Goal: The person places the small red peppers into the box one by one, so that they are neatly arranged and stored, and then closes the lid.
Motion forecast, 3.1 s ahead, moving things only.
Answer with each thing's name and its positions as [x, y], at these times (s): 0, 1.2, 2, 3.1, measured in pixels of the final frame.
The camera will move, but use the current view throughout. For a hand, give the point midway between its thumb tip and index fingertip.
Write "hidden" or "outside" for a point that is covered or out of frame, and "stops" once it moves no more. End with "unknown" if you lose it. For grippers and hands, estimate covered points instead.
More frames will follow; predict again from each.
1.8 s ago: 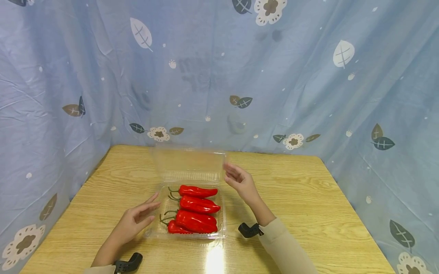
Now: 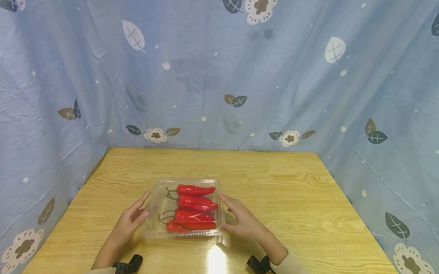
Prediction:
left hand: [148, 203] [157, 213] [150, 219] [149, 235]
right hand: [220, 211] [217, 213] [222, 213] [220, 235]

